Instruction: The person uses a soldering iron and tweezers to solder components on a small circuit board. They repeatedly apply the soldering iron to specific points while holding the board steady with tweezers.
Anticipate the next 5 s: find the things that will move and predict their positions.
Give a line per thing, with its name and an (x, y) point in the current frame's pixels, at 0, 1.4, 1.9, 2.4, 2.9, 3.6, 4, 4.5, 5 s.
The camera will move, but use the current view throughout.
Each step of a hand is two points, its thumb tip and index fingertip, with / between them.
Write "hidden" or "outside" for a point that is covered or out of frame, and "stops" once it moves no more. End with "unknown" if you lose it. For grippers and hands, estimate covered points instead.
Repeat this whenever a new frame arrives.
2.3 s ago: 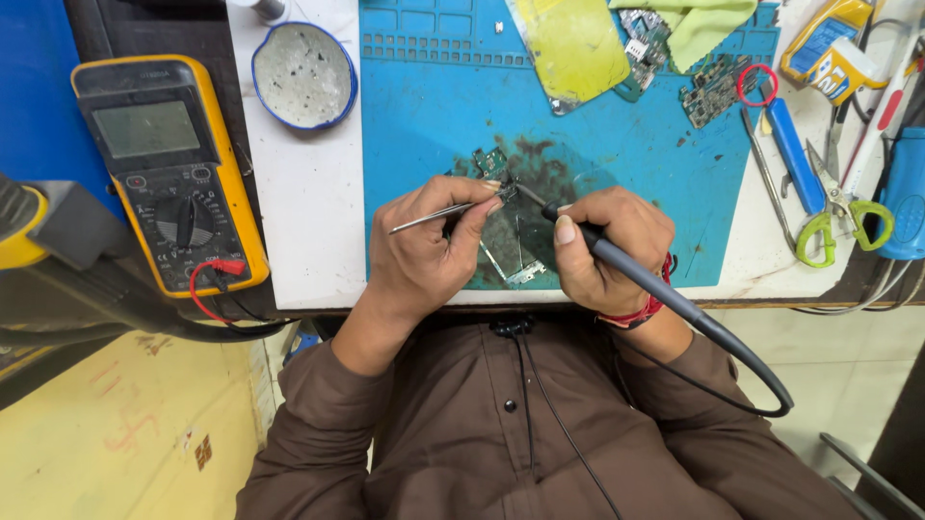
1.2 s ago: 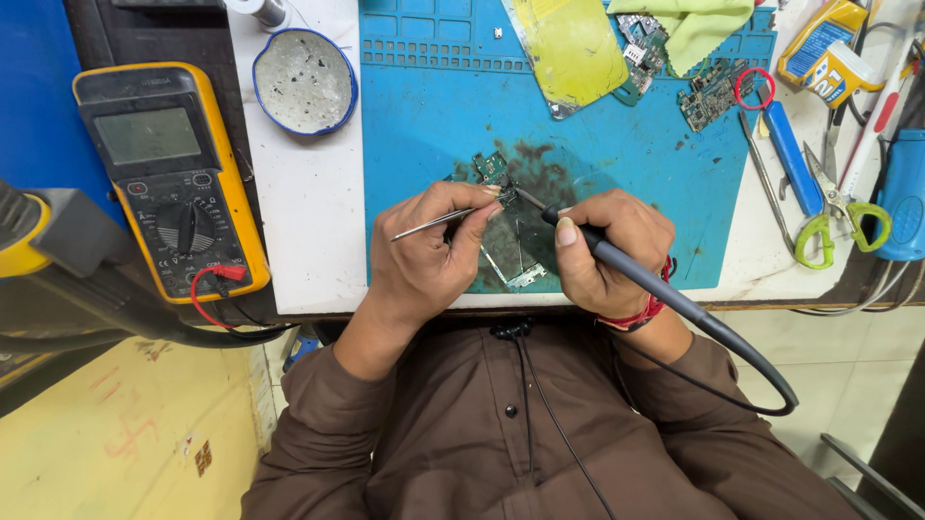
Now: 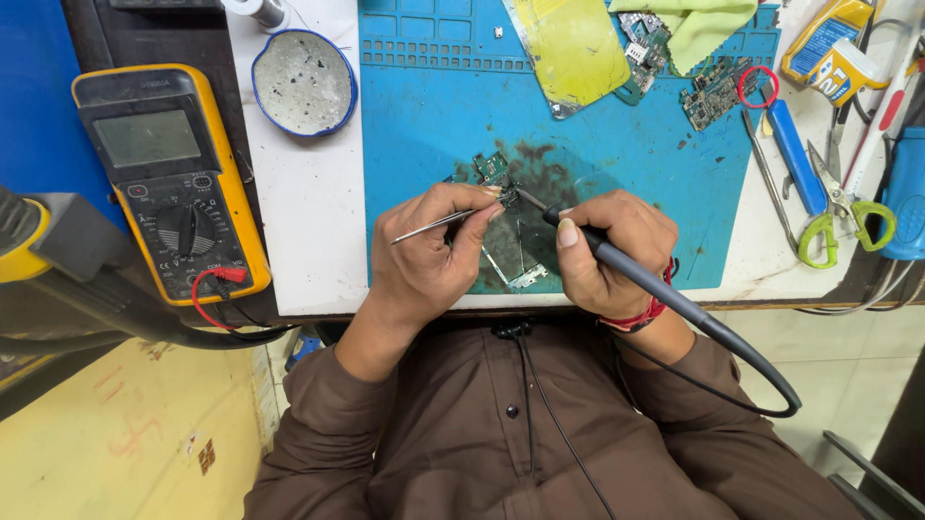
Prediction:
grey soldering iron: (608, 254) (608, 256) (606, 254) (606, 255) (605, 256) (537, 225) (523, 228) (588, 220) (609, 281)
metal tweezers: (448, 220) (441, 216) (442, 215) (441, 213) (441, 213) (365, 208) (355, 213) (389, 200) (431, 200)
green circuit board: (503, 222) (503, 222) (503, 222) (503, 222) (503, 222) (483, 220) (481, 220) (476, 186) (476, 186)
left hand: (496, 205)/(482, 198) (489, 202)/(477, 193) (488, 200)/(476, 191) (486, 199)/(474, 190) (489, 198)/(474, 191) (410, 185)/(389, 178) (393, 190)/(375, 182) (447, 183)/(430, 172) (480, 191)/(465, 189)
right hand: (564, 215)/(576, 218) (564, 217)/(576, 219) (561, 215)/(575, 219) (559, 214)/(573, 218) (560, 217)/(573, 218) (509, 206)/(506, 176) (510, 217)/(488, 169) (543, 212)/(599, 147) (562, 243)/(570, 245)

